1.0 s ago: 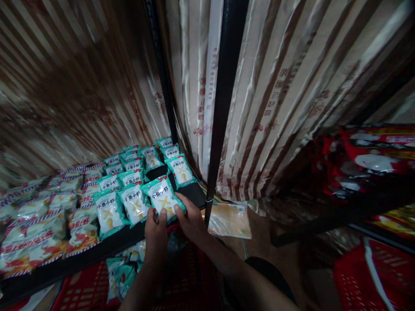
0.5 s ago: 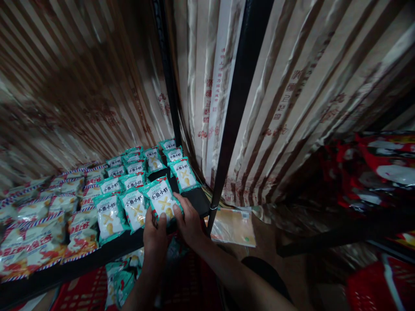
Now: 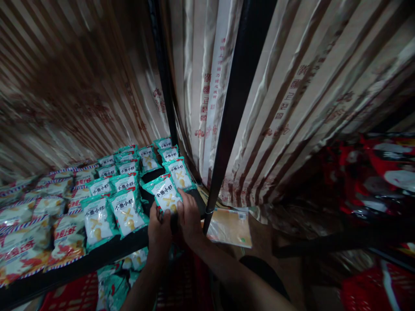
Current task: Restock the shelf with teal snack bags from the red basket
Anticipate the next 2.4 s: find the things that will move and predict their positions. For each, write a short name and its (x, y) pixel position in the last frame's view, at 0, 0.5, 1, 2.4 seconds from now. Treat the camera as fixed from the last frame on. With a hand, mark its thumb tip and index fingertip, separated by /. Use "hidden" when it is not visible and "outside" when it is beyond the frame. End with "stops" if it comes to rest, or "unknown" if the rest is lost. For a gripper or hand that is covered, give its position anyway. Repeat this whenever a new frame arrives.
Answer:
teal snack bag: (165, 195) (177, 190) (184, 187) (185, 182)
left hand: (166, 209)/(159, 199) (176, 204)/(170, 195) (180, 197)/(176, 190) (179, 196)/(172, 186)
right hand: (181, 201)/(177, 190) (188, 201)/(185, 186) (187, 197)/(190, 179) (186, 193)/(189, 177)

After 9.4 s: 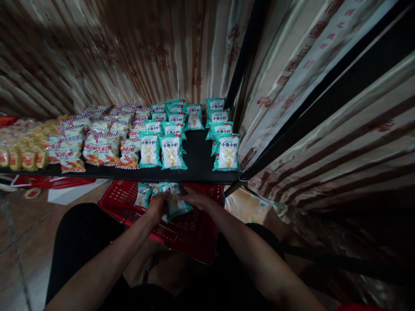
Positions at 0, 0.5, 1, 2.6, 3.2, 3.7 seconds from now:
teal snack bag: (174, 202) (175, 206) (171, 208) (182, 211) (180, 188) (195, 160)
right hand: (173, 196)/(174, 191) (176, 208)/(174, 198) (176, 203)/(174, 198) (178, 215)/(177, 209) (189, 202)/(184, 188) (206, 165)/(209, 155)

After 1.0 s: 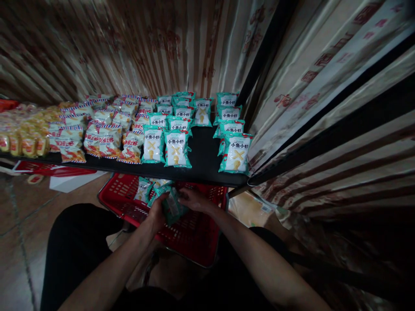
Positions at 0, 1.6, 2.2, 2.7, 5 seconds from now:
teal snack bag: (171, 206) (183, 212) (183, 189) (201, 160) (208, 119)
left hand: (169, 194)/(173, 195) (170, 202)/(169, 200) (181, 182)/(174, 185) (199, 161)/(184, 150) (209, 131)/(204, 125)
right hand: (177, 201)/(176, 196) (180, 215)/(178, 209) (192, 205)/(188, 188) (213, 165)/(217, 155) (207, 140)/(208, 125)

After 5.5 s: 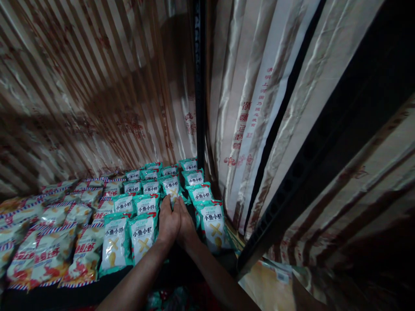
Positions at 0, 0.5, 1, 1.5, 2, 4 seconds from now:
left hand: (176, 201)/(169, 196) (176, 199)/(171, 192) (173, 197)/(168, 190) (175, 197)/(171, 191) (175, 198)/(170, 190) (181, 184)/(168, 177)

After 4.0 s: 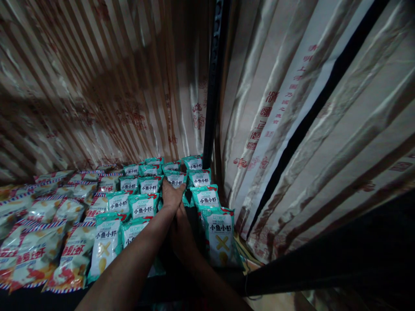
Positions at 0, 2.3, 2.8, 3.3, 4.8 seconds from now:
left hand: (183, 184)/(169, 175) (181, 198)/(177, 189) (180, 195)/(172, 184) (181, 180)/(169, 177) unknown

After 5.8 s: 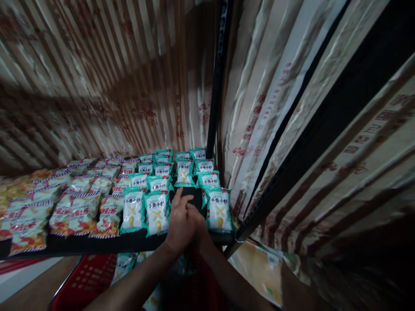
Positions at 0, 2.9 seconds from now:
left hand: (189, 208)/(195, 198) (159, 263)/(169, 262)

